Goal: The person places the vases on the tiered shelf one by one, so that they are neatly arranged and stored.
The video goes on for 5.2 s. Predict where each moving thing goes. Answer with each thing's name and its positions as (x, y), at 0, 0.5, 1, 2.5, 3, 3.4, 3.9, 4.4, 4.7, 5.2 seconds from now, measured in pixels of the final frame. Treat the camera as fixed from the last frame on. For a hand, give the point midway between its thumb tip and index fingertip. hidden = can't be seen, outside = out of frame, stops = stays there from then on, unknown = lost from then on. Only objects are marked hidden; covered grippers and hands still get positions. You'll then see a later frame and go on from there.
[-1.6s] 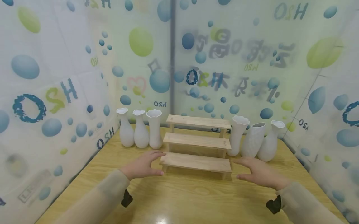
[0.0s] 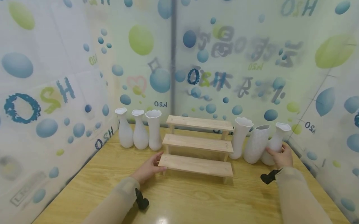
white bulbous vase with flared rim: (274, 146) (274, 145) (275, 147) (276, 150) (265, 147) (251, 146) (245, 147) (239, 148) (235, 149) (227, 150)
right hand: (272, 145) (272, 146) (273, 148) (274, 151) (261, 148) (248, 148) (243, 149) (237, 150) (233, 151) (224, 151)

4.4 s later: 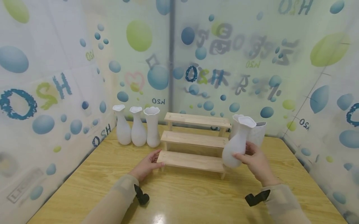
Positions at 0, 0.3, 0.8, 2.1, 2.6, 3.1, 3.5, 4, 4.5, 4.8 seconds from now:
white bulbous vase with flared rim: (237, 145) (232, 146) (224, 146) (208, 146) (205, 147) stops
right hand: (234, 147) (230, 147) (222, 148) (204, 147) (202, 148) (201, 147) (201, 148) (212, 149) (225, 156) (225, 160)

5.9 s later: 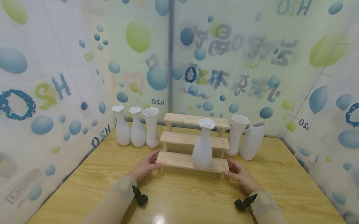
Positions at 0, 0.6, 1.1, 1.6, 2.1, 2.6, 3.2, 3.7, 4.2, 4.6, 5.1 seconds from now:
white bulbous vase with flared rim: (123, 129) (123, 129) (123, 129) (122, 128) (122, 128) (122, 128) (120, 130) (122, 133) (127, 137) (138, 136) (155, 138)
left hand: (158, 157) (134, 143) (116, 133) (114, 128) (117, 125) (118, 128) (115, 129) (117, 131) (124, 135) (135, 135) (151, 137)

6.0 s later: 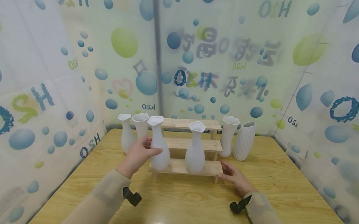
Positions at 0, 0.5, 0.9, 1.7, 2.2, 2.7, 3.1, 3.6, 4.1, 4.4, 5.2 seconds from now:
white bulbous vase with flared rim: (159, 147) (163, 148) (167, 148) (173, 149) stops
left hand: (156, 145) (161, 146) (165, 146) (170, 146) (172, 147) (173, 147) (172, 148) (159, 147) (126, 135) (115, 135) (121, 137)

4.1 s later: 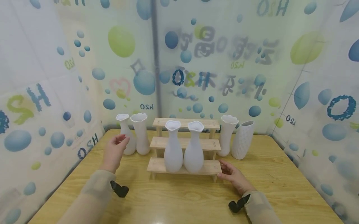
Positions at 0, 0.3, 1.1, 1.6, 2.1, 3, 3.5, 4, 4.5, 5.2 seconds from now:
white bulbous vase with flared rim: (127, 136) (127, 136) (126, 137) (127, 136) (124, 138) (125, 141) (130, 141) (139, 137) (142, 134) (152, 127)
left hand: (124, 135) (113, 135) (119, 138) (123, 138) (121, 140) (122, 142) (127, 142) (136, 141) (139, 138) (150, 129)

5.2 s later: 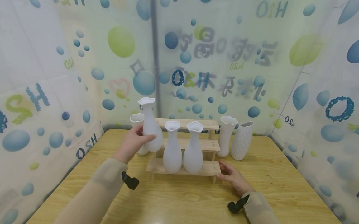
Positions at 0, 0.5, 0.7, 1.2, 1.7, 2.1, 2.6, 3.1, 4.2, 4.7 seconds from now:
white bulbous vase with flared rim: (151, 128) (159, 125) (161, 124) (167, 121) (171, 118) stops
left hand: (150, 130) (158, 128) (161, 127) (164, 126) (166, 126) (166, 127) (166, 127) (160, 130) (148, 160) (147, 163)

